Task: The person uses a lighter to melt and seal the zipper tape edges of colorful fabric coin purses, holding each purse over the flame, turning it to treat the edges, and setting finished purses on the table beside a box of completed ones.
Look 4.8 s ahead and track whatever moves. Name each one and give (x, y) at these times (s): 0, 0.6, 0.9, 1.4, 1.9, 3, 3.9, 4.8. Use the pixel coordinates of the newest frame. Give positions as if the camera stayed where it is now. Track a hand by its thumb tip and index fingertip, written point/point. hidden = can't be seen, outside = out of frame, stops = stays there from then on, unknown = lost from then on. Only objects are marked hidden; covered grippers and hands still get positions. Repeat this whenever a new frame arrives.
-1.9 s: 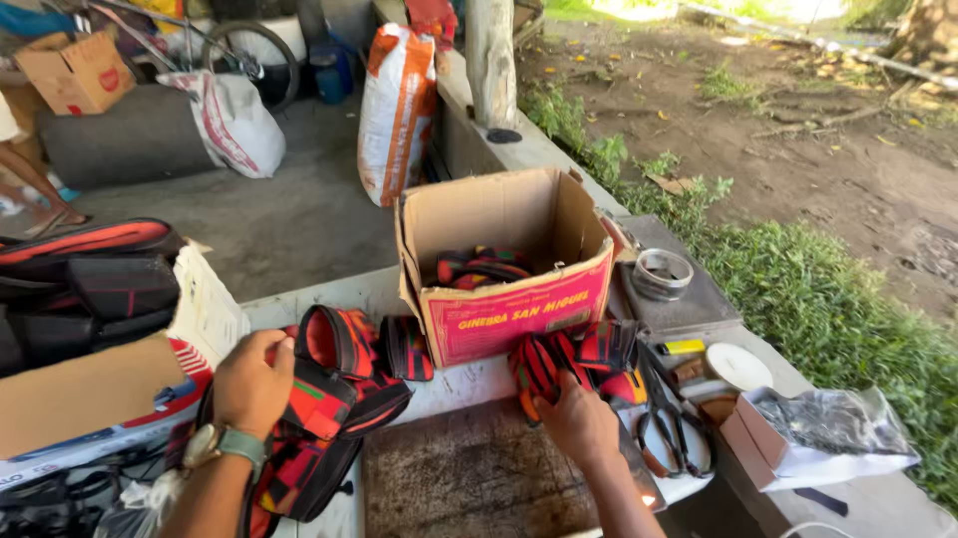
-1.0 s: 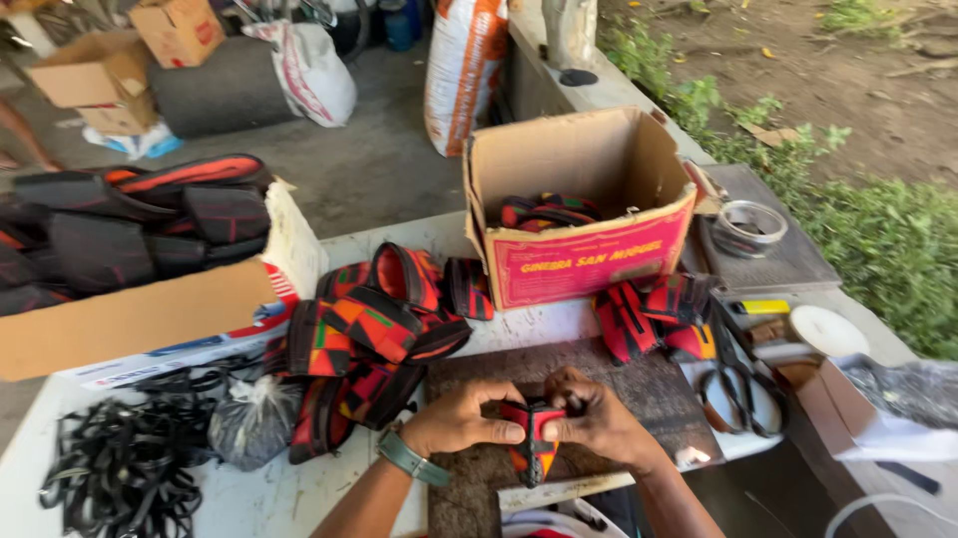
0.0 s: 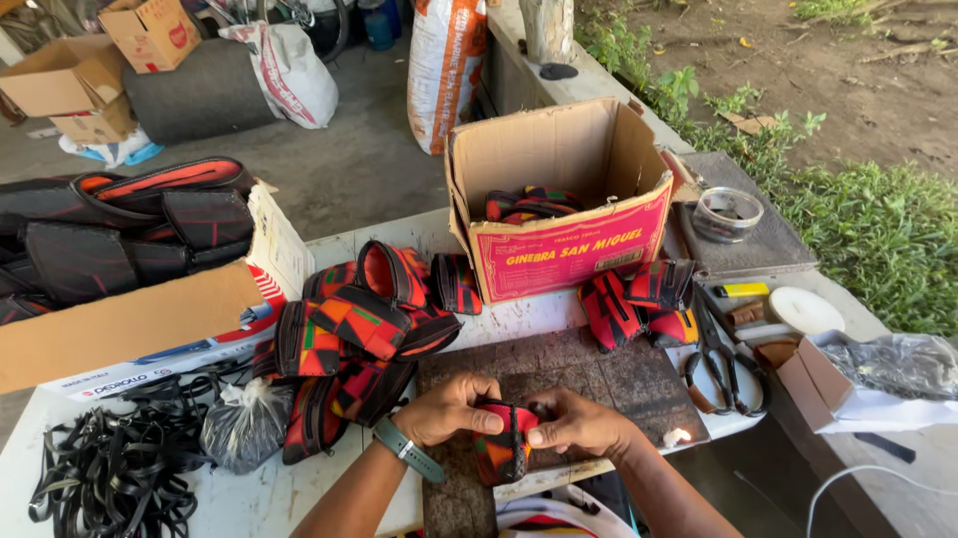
red, yellow and black patchwork coin purse: (506, 442) (499, 420) (506, 455) (612, 506) (655, 522) (700, 530) (692, 513) (686, 515)
small dark-handled awl: hidden hidden hidden (687, 509) (729, 521) (776, 503) (772, 497) (765, 492)
left hand: (505, 426)/(495, 420) (488, 389)/(486, 379) (491, 429)/(490, 414) (592, 474)/(593, 460) (642, 490)/(647, 482) (678, 508)/(670, 487) (673, 487)/(668, 473) (668, 484)/(663, 468)
right hand: (525, 442)/(513, 427) (509, 388)/(526, 383) (537, 462)/(540, 443) (638, 511)/(672, 515) (683, 514)/(711, 523) (721, 503)/(755, 506) (716, 490)/(751, 498) (711, 488)/(744, 494)

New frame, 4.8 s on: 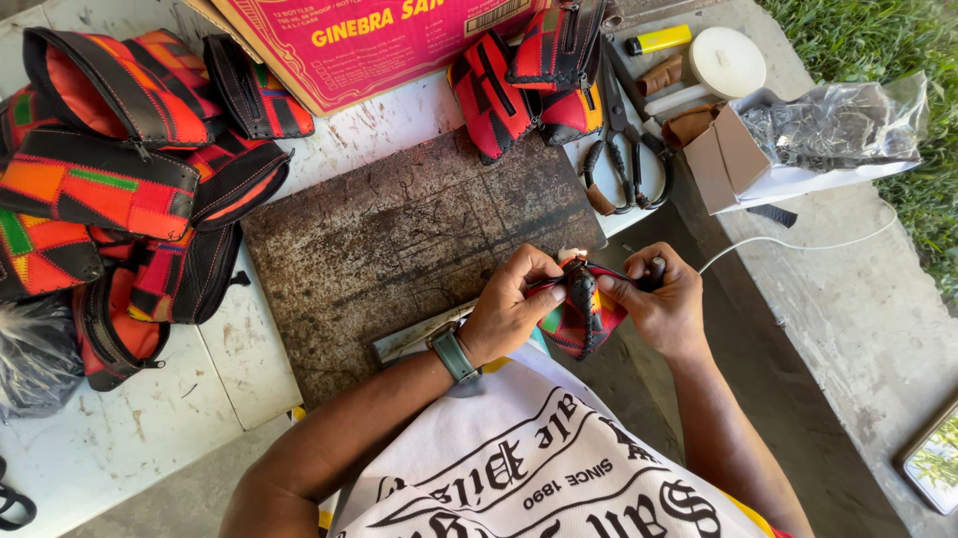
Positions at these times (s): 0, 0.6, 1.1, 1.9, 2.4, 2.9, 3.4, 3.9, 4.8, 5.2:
red, yellow and black patchwork coin purse: (581, 311) (514, 299) (444, 313) (428, 226) (375, 315) (409, 306) (404, 289) (412, 291) (425, 305) (426, 318)
small dark-handled awl: (653, 273) (591, 285) (481, 247) (494, 226) (501, 213) (438, 261) (436, 236) (473, 246) (471, 244) (465, 238)
left hand: (564, 289)/(559, 275) (489, 321)/(486, 321) (410, 306)/(434, 285) (405, 323)/(385, 238) (366, 331)/(380, 301) (396, 297)/(384, 297) (386, 257)/(365, 258) (380, 294)/(376, 282) (413, 301)/(397, 279) (404, 325)/(404, 305)
right hand: (604, 279)/(633, 279) (537, 298)/(569, 286) (456, 255)/(464, 272) (454, 196)/(428, 204) (466, 211)/(449, 197) (424, 311)/(424, 274) (418, 266)/(427, 249) (434, 262)/(445, 247) (439, 277)/(449, 269) (443, 269)/(448, 268)

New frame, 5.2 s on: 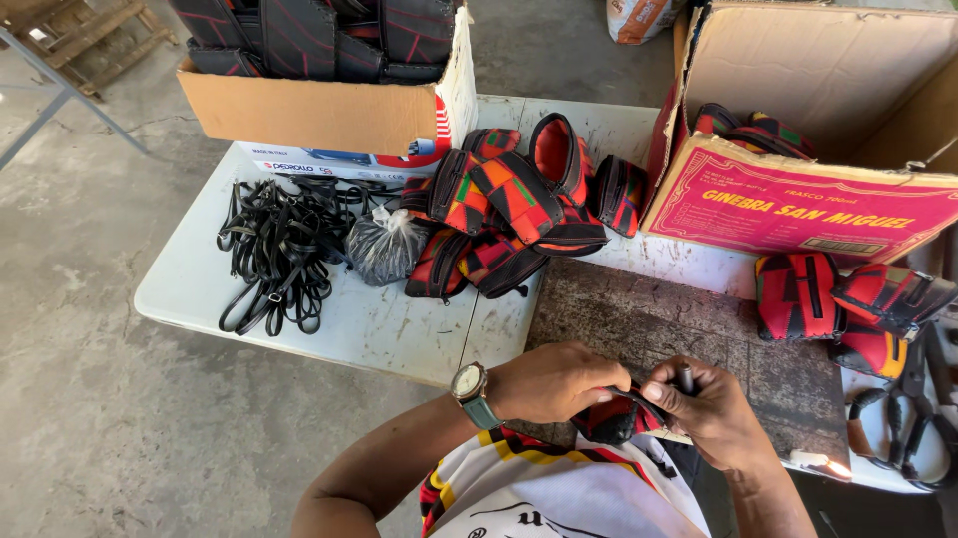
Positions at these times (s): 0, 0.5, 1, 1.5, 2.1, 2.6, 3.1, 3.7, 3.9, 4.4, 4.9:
red, yellow and black patchwork coin purse: (615, 414) (600, 374) (596, 368) (603, 387) (592, 397) (599, 423) (648, 476) (697, 483) (713, 508) outside (740, 511)
small dark-handled awl: (684, 380) (715, 382) (687, 395) (668, 411) (647, 410) (663, 412) (710, 444) (803, 511) (805, 520) outside outside
left hand: (609, 403)/(621, 389) (581, 388)/(597, 384) (581, 395)/(594, 388) (591, 402)/(593, 401) (576, 401)/(611, 393) (590, 426)/(608, 419) (646, 455)/(664, 443) (696, 452)/(713, 445) (725, 471)/(739, 461) (738, 499)/(749, 482) (738, 471)/(747, 464)
right hand: (648, 389)/(649, 393) (704, 368)/(691, 348) (623, 413)/(632, 351) (616, 402)/(625, 373) (617, 387)/(618, 384) (620, 410)/(627, 418) (676, 421)/(688, 440) (753, 510)/(748, 496) outside outside (764, 527)/(782, 529)

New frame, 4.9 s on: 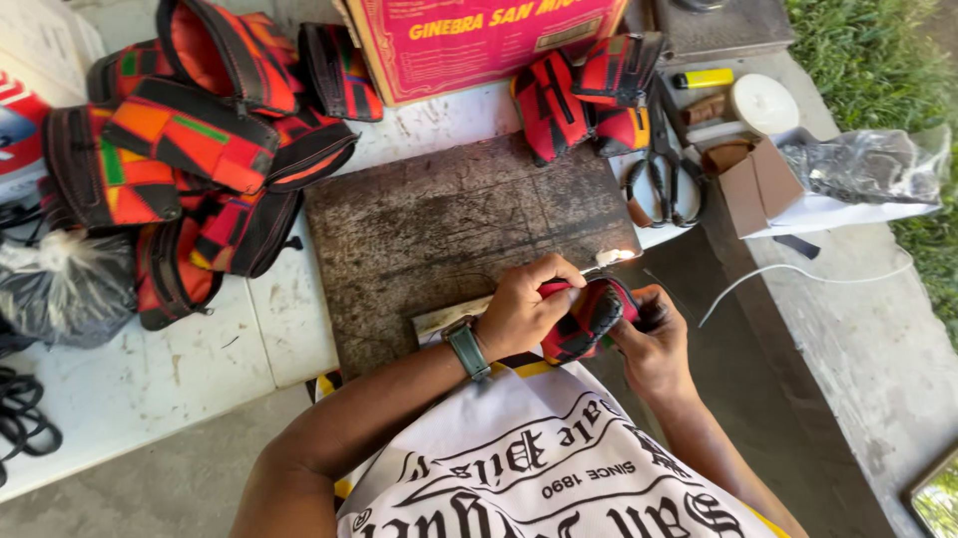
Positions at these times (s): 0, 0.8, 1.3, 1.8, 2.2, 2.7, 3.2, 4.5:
red, yellow and black patchwork coin purse: (588, 318) (599, 313) (599, 313) (598, 315) (601, 311) (604, 311) (597, 305) (478, 259)
small dark-handled awl: (647, 314) (663, 314) (662, 313) (663, 306) (664, 303) (670, 303) (691, 293) (575, 239)
left hand: (573, 291)/(577, 282) (594, 283)/(596, 275) (593, 285)/(594, 273) (584, 287)/(588, 276) (584, 287)/(588, 275) (591, 287)/(593, 277) (569, 295)/(578, 292) (482, 303)/(497, 296)
right hand: (610, 316)/(622, 309) (625, 312)/(637, 307) (624, 311)/(637, 306) (626, 306)/(634, 299) (627, 301)/(635, 295) (629, 302)/(639, 297) (666, 311)/(680, 277) (544, 250)/(570, 234)

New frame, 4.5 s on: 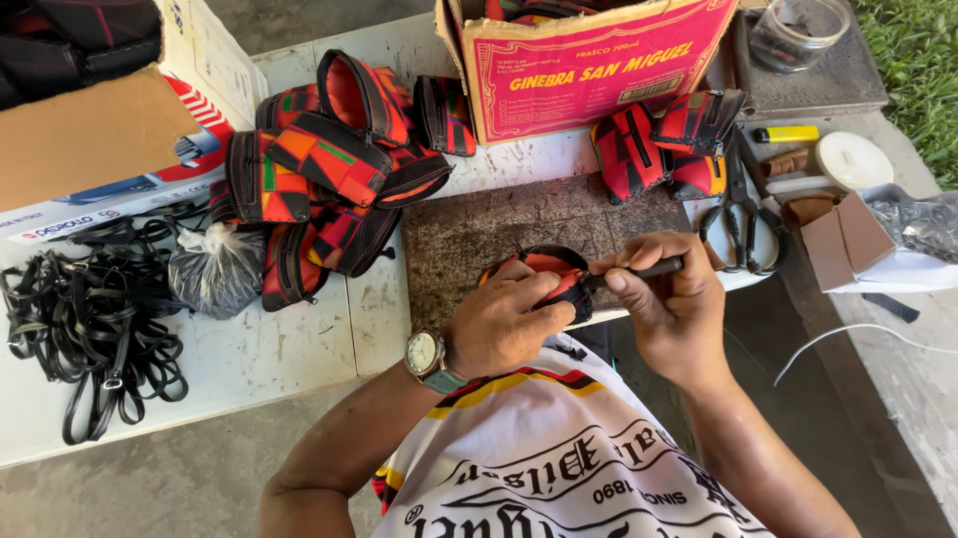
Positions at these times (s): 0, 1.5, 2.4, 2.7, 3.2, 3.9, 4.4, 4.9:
red, yellow and black patchwork coin purse: (548, 281) (542, 303) (530, 261) (539, 277) (554, 299) (545, 321) (649, 381) (682, 371)
small dark-handled awl: (644, 271) (612, 281) (604, 299) (602, 305) (609, 314) (618, 324) (728, 370) (754, 350)
left hand: (547, 323)/(563, 317) (515, 289)/(507, 278) (517, 242)/(514, 243) (455, 223)/(460, 237) (508, 227)/(548, 238) (530, 270)/(540, 242) (612, 354)/(613, 328) (657, 347)/(652, 340)
right hand: (612, 278)/(639, 265) (577, 301)/(574, 280) (572, 320)/(563, 264) (559, 311)/(562, 301) (575, 332)/(576, 314) (577, 346)/(577, 330) (683, 380)/(684, 367) (713, 354)/(717, 347)

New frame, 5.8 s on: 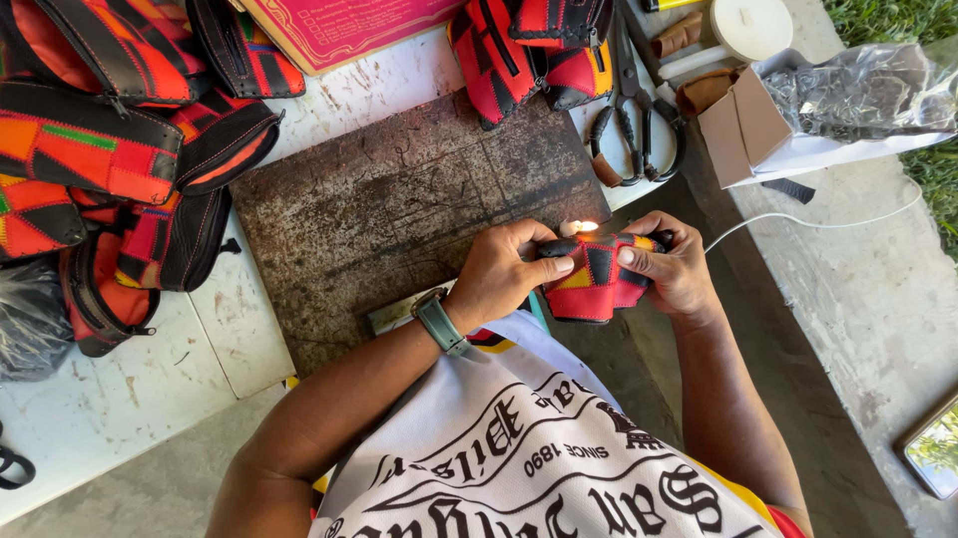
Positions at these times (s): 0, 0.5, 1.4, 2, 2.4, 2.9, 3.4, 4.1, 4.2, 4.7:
red, yellow and black patchwork coin purse: (596, 276) (590, 288) (581, 266) (569, 276) (566, 285) (577, 298) (492, 274) (100, 132) outside (42, 132)
small dark-handled awl: (662, 239) (666, 251) (656, 239) (641, 240) (638, 249) (648, 261) (540, 239) (477, 231) (469, 236) (463, 245)
left hand: (568, 263)/(561, 256) (557, 277)/(548, 258) (575, 249)/(559, 237) (562, 261)/(542, 256) (556, 278)/(535, 269) (562, 307)/(552, 259) (475, 309)/(456, 233) (162, 192)/outside (82, 118)/outside (474, 94)/outside
right hand: (621, 250)/(626, 235) (621, 271)/(632, 247) (606, 248)/(612, 229) (598, 245)/(605, 230) (593, 258)/(605, 236) (595, 278)/(614, 247) (494, 254)/(510, 232) (461, 236)/(452, 212) (453, 243)/(440, 216) (436, 226)/(424, 214)

